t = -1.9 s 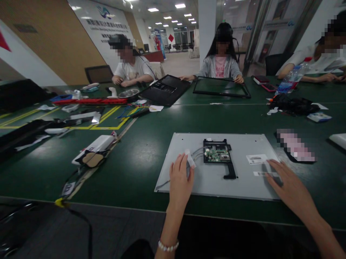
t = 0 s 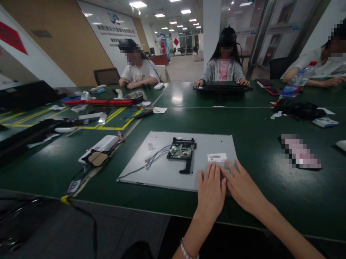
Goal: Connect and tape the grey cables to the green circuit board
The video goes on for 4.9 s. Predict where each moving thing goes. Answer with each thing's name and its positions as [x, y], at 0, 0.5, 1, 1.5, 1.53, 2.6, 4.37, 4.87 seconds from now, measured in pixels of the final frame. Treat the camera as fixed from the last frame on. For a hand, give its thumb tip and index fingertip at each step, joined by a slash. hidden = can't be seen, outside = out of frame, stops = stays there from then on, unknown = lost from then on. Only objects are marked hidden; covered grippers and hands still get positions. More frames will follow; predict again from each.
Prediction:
grey metal display panel: [184, 160] [171, 156] [165, 154] stops
green circuit board in black bracket: [181, 151] [167, 147] [162, 142] [155, 135] stops
grey cable bundle: [154, 156] [142, 153] [135, 151] [133, 144] [133, 144] [122, 154] [122, 154] [131, 143]
long white tape strip: [149, 155] [138, 150] [153, 124] stops
left hand: [178, 179]/[177, 166] [156, 176]/[157, 163] [128, 152]/[125, 142] [121, 144]/[118, 138] [121, 143]/[118, 138] [112, 130]/[115, 128] unknown
right hand: [183, 180]/[174, 167] [161, 177]/[156, 163] [149, 176]/[148, 162] [149, 176]/[148, 162] [149, 176]/[148, 162] [149, 176]/[147, 162] [151, 178]/[147, 164] [166, 154]/[167, 144]

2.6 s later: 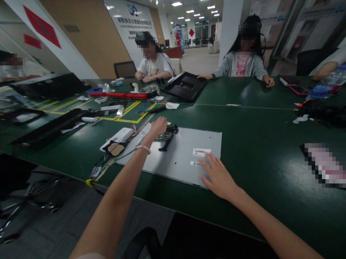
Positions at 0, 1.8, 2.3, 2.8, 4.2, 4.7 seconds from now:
grey metal display panel: [176, 154] [176, 154] [175, 157] [194, 165] [248, 175] [247, 174]
green circuit board in black bracket: [167, 134] [167, 134] [165, 136] [182, 142] [226, 152] [228, 152]
grey cable bundle: [132, 151] [132, 151] [142, 142] [158, 147] [202, 156] [199, 164]
right hand: [158, 176]/[156, 161] [159, 178]/[157, 163] [177, 156]/[178, 145] [213, 163]/[207, 152] [239, 172]/[241, 157] [208, 162]/[206, 148]

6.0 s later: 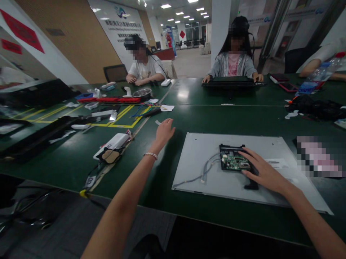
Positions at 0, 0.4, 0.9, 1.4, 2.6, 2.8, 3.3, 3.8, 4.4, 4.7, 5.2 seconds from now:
green circuit board in black bracket: [234, 160] [231, 159] [236, 161] [243, 164] [245, 165] [245, 165] [245, 165] [244, 163] stops
long white tape strip: [158, 122] [154, 122] [175, 131] [203, 143] [195, 151] [193, 153] stops
short white tape piece: hidden hidden hidden hidden [207, 152] [207, 152] [226, 143] [246, 148] stops
left hand: [134, 130]/[133, 123] [122, 128]/[123, 129] [140, 136]/[141, 137] [160, 152]/[160, 151] [146, 142]/[148, 143] [145, 146]/[148, 146] [169, 166]/[173, 156] [196, 180]/[195, 164] [196, 179]/[194, 163] [195, 180]/[195, 161] [149, 144]/[147, 135]
right hand: [198, 171]/[193, 153] [199, 168]/[194, 153] [202, 169]/[197, 156] [204, 169]/[198, 155] [172, 156]/[164, 150] [165, 153]/[160, 152] [182, 144]/[177, 142] [197, 148]/[194, 149] [198, 148]/[194, 148] [197, 149]/[194, 148] [200, 148]/[196, 145]

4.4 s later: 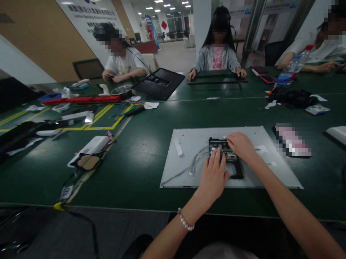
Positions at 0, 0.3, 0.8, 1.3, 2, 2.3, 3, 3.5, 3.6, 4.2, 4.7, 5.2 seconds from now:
grey cable bundle: [194, 163] [194, 163] [194, 163] [194, 163] [194, 161] [195, 160] [200, 152] stops
long white tape strip: [178, 147] [178, 147] [178, 147] [180, 147] [196, 156] [196, 156] [194, 153] [195, 155] [194, 154] [196, 155] [198, 158] [198, 160]
left hand: [183, 171]/[180, 156] [181, 172]/[180, 154] [135, 142]/[133, 133] [134, 143]/[137, 143] [150, 154]/[153, 155] [150, 155]/[152, 149] [154, 166]/[158, 162] [155, 166]/[156, 156] [155, 166]/[156, 157] [156, 166]/[155, 157] [160, 169]/[157, 160] [159, 168]/[156, 157]
right hand: [183, 141]/[180, 142] [183, 142]/[180, 141] [185, 140]/[182, 139] [185, 141]/[181, 140] [165, 170]/[156, 166] [162, 165]/[158, 167] [161, 171]/[158, 171] [162, 180]/[160, 176] [162, 178]/[161, 176] [163, 176]/[163, 175] [173, 162]/[170, 161] [211, 141]/[210, 133]

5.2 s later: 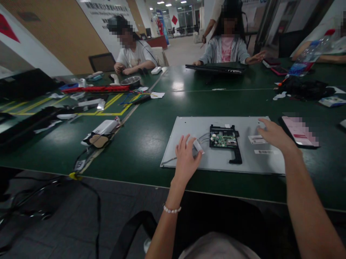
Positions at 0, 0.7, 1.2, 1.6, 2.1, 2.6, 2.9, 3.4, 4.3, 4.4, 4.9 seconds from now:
grey metal display panel: [225, 143] [225, 143] [207, 145] [201, 143] [183, 139] [170, 137] [167, 137] stops
green circuit board in black bracket: [223, 138] [223, 138] [205, 139] [200, 138] [183, 134] [168, 132] [166, 131] [164, 128] [157, 119] [154, 118] [154, 118]
grey cable bundle: [201, 139] [201, 139] [185, 139] [182, 137] [154, 143] [141, 139] [139, 138] [137, 137] [132, 130] [120, 141] [120, 141]
long white tape strip: [198, 146] [198, 146] [179, 145] [169, 143] [157, 139] [144, 136] [143, 136] [142, 136] [142, 136] [142, 136] [139, 127]
short white tape piece: [228, 126] [228, 126] [212, 127] [208, 126] [191, 123] [177, 121] [174, 120] [172, 119] hidden hidden hidden
left hand: [155, 152]/[153, 141] [145, 147]/[141, 137] [139, 146]/[133, 136] [141, 147]/[138, 138] [139, 147]/[139, 139] [139, 147]/[139, 139] [140, 147]/[139, 138] [128, 140]/[125, 132] [115, 124]/[111, 119] [103, 125]/[101, 121] [94, 129]/[96, 128]
right hand: [212, 129]/[211, 122] [210, 130]/[210, 126] [200, 147]/[198, 136] [190, 151]/[188, 139] [169, 147]/[171, 135] [151, 145]/[157, 134] [147, 144]/[155, 133] [146, 144]/[147, 135] [146, 144]/[147, 135] unknown

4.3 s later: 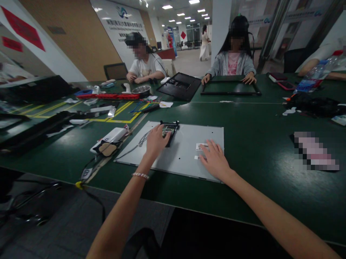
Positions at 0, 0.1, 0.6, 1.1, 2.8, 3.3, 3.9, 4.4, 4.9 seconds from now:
grey metal display panel: [176, 150] [176, 150] [176, 150] [176, 150] [176, 150] [178, 150] [191, 156] [208, 160] [221, 160]
green circuit board in black bracket: [168, 131] [164, 130] [164, 130] [164, 130] [164, 130] [165, 131] [178, 135] [190, 137] [201, 138]
grey cable bundle: [142, 140] [129, 151] [129, 151] [129, 151] [129, 151] [143, 139] [155, 143] [169, 145] [180, 146]
long white tape strip: [151, 146] [151, 146] [150, 137] [165, 113] [170, 119] stops
left hand: [126, 134]/[122, 128] [114, 134]/[112, 130] [105, 137]/[107, 137] [121, 114]/[120, 114] unknown

